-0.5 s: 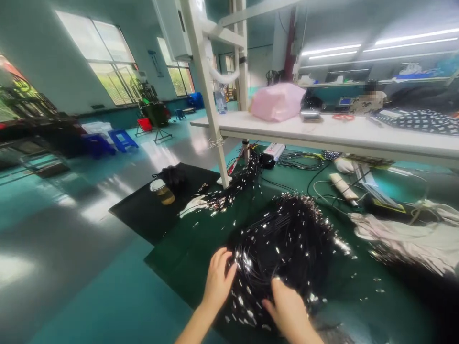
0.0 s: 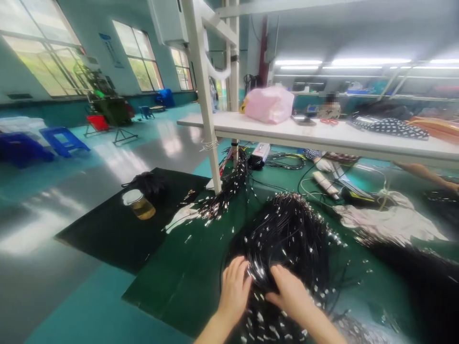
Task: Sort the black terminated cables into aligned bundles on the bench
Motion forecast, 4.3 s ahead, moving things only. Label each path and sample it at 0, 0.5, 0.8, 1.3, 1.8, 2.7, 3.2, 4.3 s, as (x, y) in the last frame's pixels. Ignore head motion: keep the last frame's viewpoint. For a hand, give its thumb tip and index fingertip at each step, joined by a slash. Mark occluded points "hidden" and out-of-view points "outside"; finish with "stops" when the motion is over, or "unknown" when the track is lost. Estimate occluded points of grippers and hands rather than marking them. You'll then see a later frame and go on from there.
bunch of black terminated cables: hidden (333, 264) (342, 265) (285, 251) (326, 263) (372, 295) (374, 302) (361, 289)
left hand: (247, 278)/(249, 263) (257, 271)/(261, 261) (293, 276)/(300, 266) (288, 226)/(301, 240) (343, 273)/(348, 284) (355, 283)/(351, 290) (356, 293)/(355, 299) (355, 302)/(344, 320)
right hand: (272, 297)/(270, 280) (332, 273)/(341, 282) (347, 269)/(344, 281) outside/(350, 343) unknown

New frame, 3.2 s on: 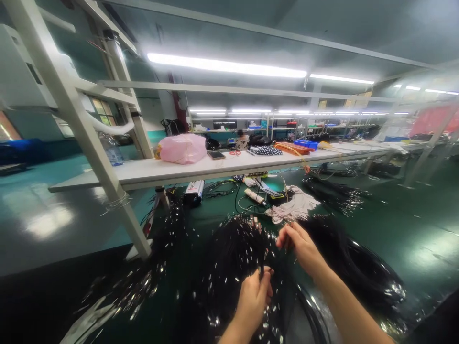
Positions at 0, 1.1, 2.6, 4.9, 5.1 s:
bunch of black terminated cables: (276, 269) (271, 266) (287, 259) (304, 241) (328, 233)
left hand: (269, 272)/(275, 277) (272, 279)/(273, 301) (289, 234)/(290, 246) (124, 268)/(126, 273) (232, 211)/(235, 211)
right hand: (282, 226)/(286, 236) (266, 243)/(262, 243) (273, 219)/(261, 211) (309, 251)/(298, 246) (340, 255)/(322, 248)

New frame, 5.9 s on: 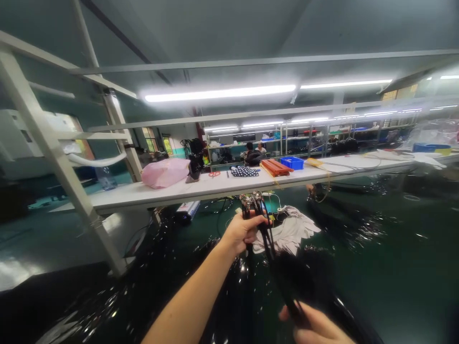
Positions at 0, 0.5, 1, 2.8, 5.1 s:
bunch of black terminated cables: (273, 263) (292, 287) (323, 285) hidden hidden
left hand: (265, 218)/(264, 213) (263, 227)/(267, 235) (285, 213)/(289, 218) outside (139, 317)/(147, 321)
right hand: (289, 331)/(275, 313) (319, 274)/(314, 268) (303, 251)/(305, 259) (284, 267)/(284, 264) outside

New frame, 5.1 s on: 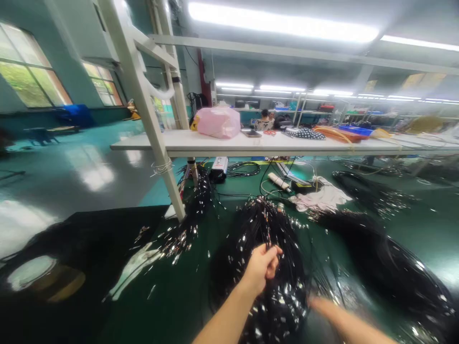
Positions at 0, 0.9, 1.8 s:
bunch of black terminated cables: (271, 250) (300, 252) (282, 256)
left hand: (276, 245)/(279, 249) (302, 238)/(312, 252) (288, 229)/(295, 249)
right hand: outside/(303, 290) (301, 215)/(286, 211) (262, 225)/(252, 230)

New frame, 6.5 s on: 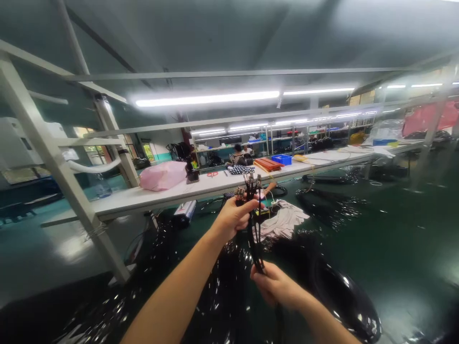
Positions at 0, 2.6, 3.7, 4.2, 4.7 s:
bunch of black terminated cables: hidden hidden (177, 280) (182, 332) (196, 289)
left hand: (257, 199)/(259, 198) outside (151, 322)/(162, 303) (175, 280)/(191, 291) (197, 284)/(201, 289)
right hand: (253, 273)/(256, 277) (177, 336)/(172, 333) (176, 283)/(178, 289) unknown

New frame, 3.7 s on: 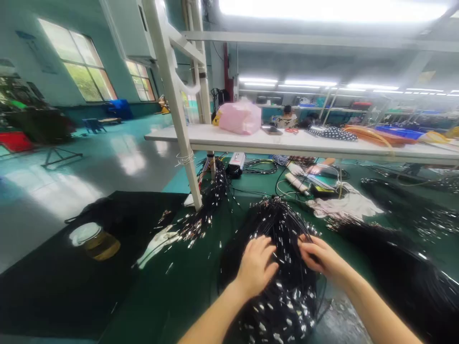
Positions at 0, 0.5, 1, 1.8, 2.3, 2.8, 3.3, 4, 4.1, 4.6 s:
bunch of black terminated cables: (301, 239) (279, 274) (310, 251) (315, 262) (306, 257) (242, 254) (232, 250) (250, 234) (255, 236) (257, 236)
left hand: (272, 263)/(274, 249) (267, 229)/(277, 242) (311, 247)/(315, 253) (313, 263)/(318, 273) (315, 244)/(316, 252) (236, 222)/(238, 228) (225, 224)/(225, 227) (254, 218)/(254, 220) (258, 218)/(258, 220) (261, 216)/(261, 218)

